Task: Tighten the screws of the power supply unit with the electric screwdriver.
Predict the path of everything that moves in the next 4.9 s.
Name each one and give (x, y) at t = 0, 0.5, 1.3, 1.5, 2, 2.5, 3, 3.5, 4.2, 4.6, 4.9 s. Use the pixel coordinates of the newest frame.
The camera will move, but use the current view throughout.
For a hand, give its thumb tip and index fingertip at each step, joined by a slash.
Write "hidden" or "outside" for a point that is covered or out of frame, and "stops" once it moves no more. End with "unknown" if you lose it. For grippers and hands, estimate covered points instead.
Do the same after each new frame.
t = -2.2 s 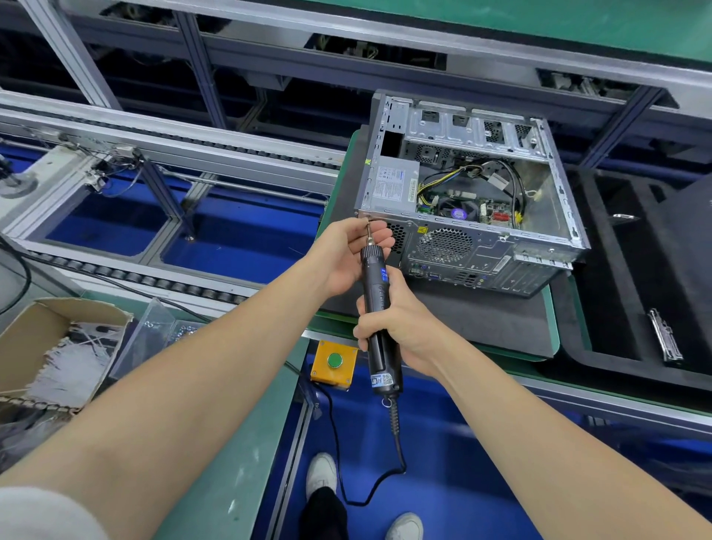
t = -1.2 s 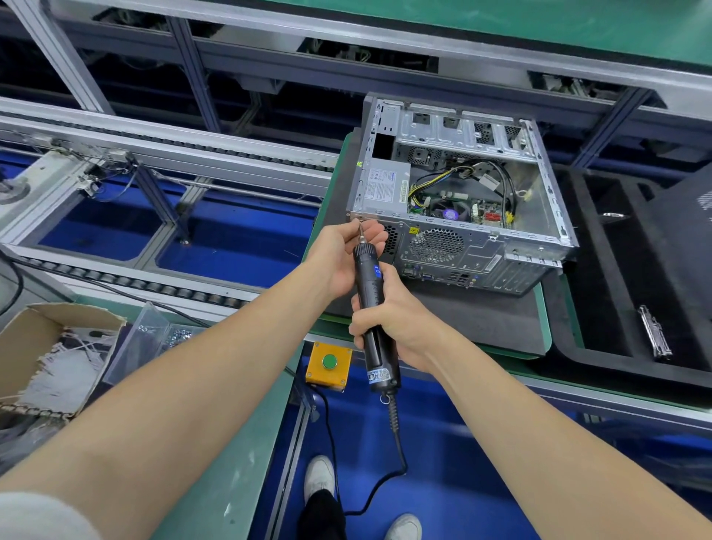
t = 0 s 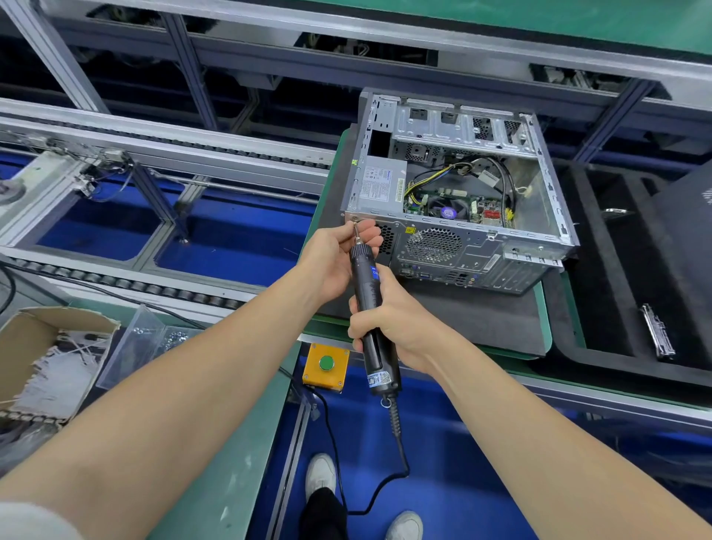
black electric screwdriver: (372, 313) (374, 314) (371, 314) (370, 317) (372, 317) (376, 316) (369, 311) (364, 311) (353, 308) stops
right hand: (351, 337)/(347, 278) (353, 336)/(350, 280) (348, 338)/(345, 279) (349, 339)/(344, 281) (349, 339)/(346, 278) (355, 339)/(348, 278) (348, 334)/(344, 278) (339, 331)/(341, 275) (325, 325)/(333, 275) (322, 321)/(331, 269) (316, 322)/(334, 269)

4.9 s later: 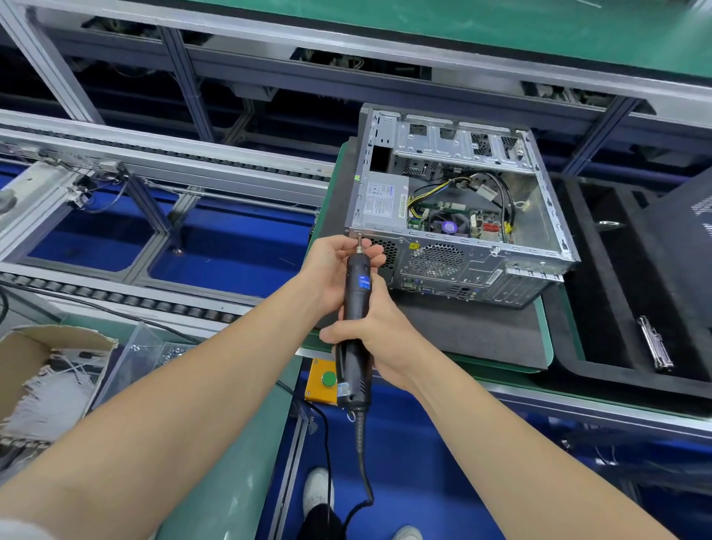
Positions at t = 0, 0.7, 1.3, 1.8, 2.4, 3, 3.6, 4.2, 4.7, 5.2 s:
black electric screwdriver: (355, 324) (448, 353) (576, 372) (590, 374) (658, 310) (638, 291) (639, 290) (648, 291) (670, 261) (599, 252)
left hand: (361, 247)/(372, 246) (455, 290)/(462, 304) (564, 306)/(592, 317) (595, 307)/(596, 324) (603, 266)/(599, 265) (553, 318)/(557, 320) (561, 344)/(566, 350) (592, 338)/(598, 330) (631, 191)/(631, 197) (572, 137)/(589, 149)
right hand: (324, 341)/(340, 286) (429, 329)/(430, 324) (558, 338)/(551, 342) (561, 344)/(565, 347) (642, 286)/(653, 289) (626, 269)/(631, 272) (623, 268)/(631, 273) (631, 270)/(642, 274) (646, 239)/(657, 242) (571, 234)/(576, 232)

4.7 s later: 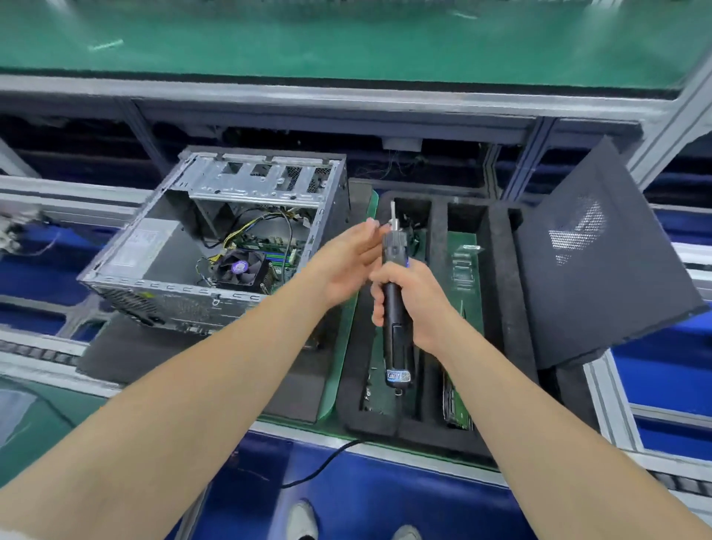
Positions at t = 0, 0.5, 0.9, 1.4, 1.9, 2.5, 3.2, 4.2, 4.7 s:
black electric screwdriver: (396, 303) (252, 303) (99, 369) (58, 421) (110, 437) (121, 422) (103, 433) (194, 249) (198, 245)
left hand: (375, 224)/(387, 229) (203, 185)/(223, 196) (70, 248)/(92, 261) (63, 295)/(92, 303) (126, 336)/(119, 340) (158, 340)/(158, 340) (91, 255)/(105, 267) (207, 235)/(198, 234) (196, 261)/(203, 261)
right hand: (369, 279)/(380, 282) (210, 287)/(225, 283) (60, 353)/(69, 353) (16, 399)/(41, 391) (76, 415)/(96, 409) (83, 446)/(115, 392) (69, 436)/(98, 420) (172, 239)/(181, 243) (177, 230)/(205, 243)

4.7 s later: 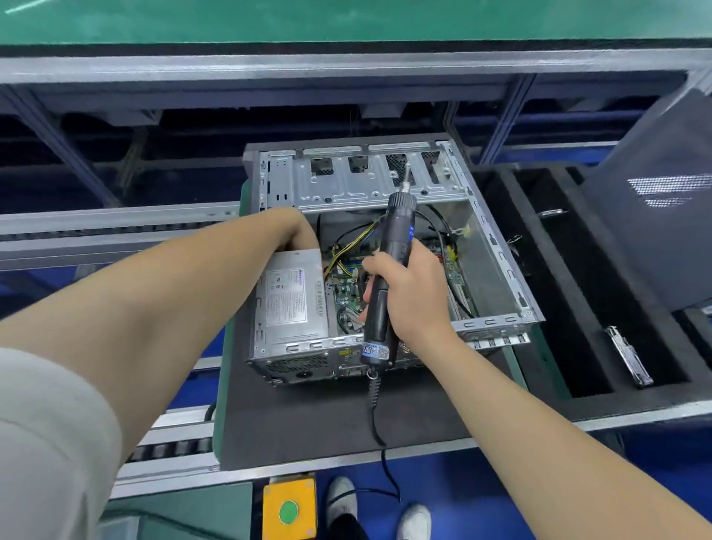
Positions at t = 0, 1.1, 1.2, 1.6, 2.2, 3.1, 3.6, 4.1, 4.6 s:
black electric screwdriver: (389, 275) (387, 279) (387, 278) (370, 298) (368, 525) (316, 516) (312, 509) (307, 508) (298, 514)
left hand: (309, 290)/(298, 286) (313, 282)/(298, 282) (320, 263)/(309, 286) (326, 242)/(309, 251) (281, 323)/(249, 279) (287, 417)/(297, 408) (281, 412)/(290, 401) (282, 412)/(292, 402) (283, 411)/(292, 409)
right hand: (365, 262)/(384, 270) (364, 264)/(379, 273) (365, 265)/(379, 273) (342, 291)/(352, 288) outside/(337, 514) (287, 528)/(290, 502) (284, 532)/(285, 493) (279, 528)/(281, 493) outside/(275, 484)

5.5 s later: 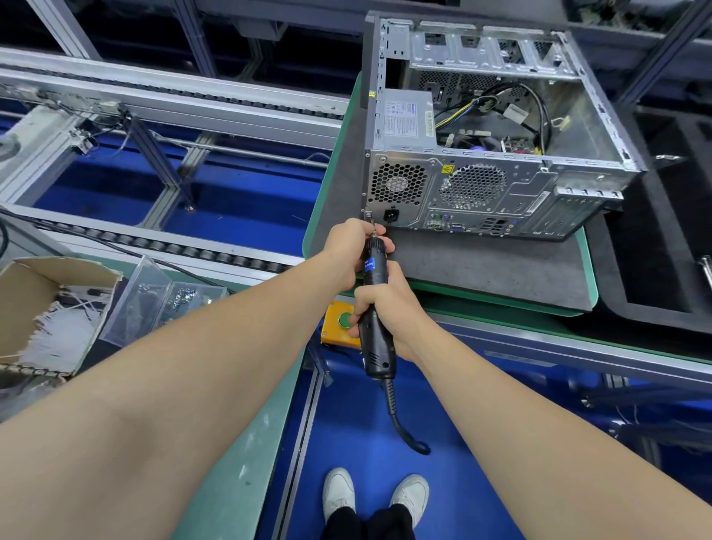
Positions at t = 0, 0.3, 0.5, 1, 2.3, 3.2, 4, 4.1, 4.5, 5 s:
black electric screwdriver: (376, 303) (406, 303) (467, 311) (676, 276) (682, 232) (687, 233) outside outside outside (619, 220)
left hand: (371, 234)/(382, 234) (413, 241)/(418, 247) (486, 252)/(487, 268) (692, 254)/(701, 252) (595, 296)/(594, 289) (588, 291)/(591, 289) (688, 163)/(694, 163) outside outside (615, 93)/(628, 92)
right hand: (355, 313)/(359, 276) (387, 303)/(388, 277) (456, 294)/(460, 277) (676, 245)/(689, 246) (665, 215)/(671, 213) (673, 217)/(678, 216) (701, 203)/(701, 200) (709, 193)/outside outside (588, 205)/(600, 197)

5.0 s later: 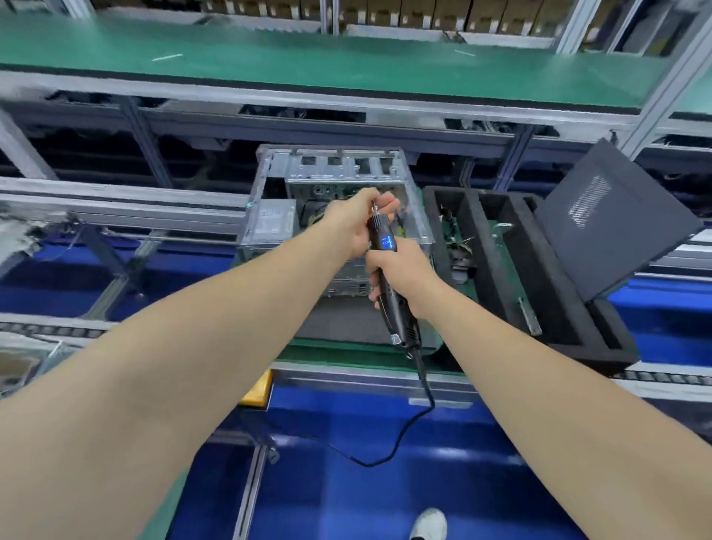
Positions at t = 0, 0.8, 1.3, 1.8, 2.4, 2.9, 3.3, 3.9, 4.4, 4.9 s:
black electric screwdriver: (392, 279) (299, 345) (291, 358) (294, 359) (294, 364) (290, 365) (288, 389) (281, 413) (275, 410) (273, 405)
open computer case: (332, 220) (332, 220) (332, 220) (332, 220) (332, 220) (341, 223) (335, 235) (330, 250) stops
left hand: (380, 201)/(388, 200) (289, 274)/(284, 272) (292, 296)/(296, 299) (289, 302)/(296, 302) (273, 305)/(280, 309) (333, 258)/(304, 250) (334, 271)/(299, 267) (254, 331)/(262, 340) (282, 335)/(290, 342) (282, 334)/(289, 342)
right hand: (372, 272)/(375, 266) (275, 341)/(279, 329) (264, 387)/(279, 339) (269, 379)/(289, 338) (271, 384)/(294, 346) (268, 389)/(289, 349) (265, 415)/(286, 367) (256, 439)/(281, 384) (252, 435)/(272, 387) (249, 431)/(271, 384)

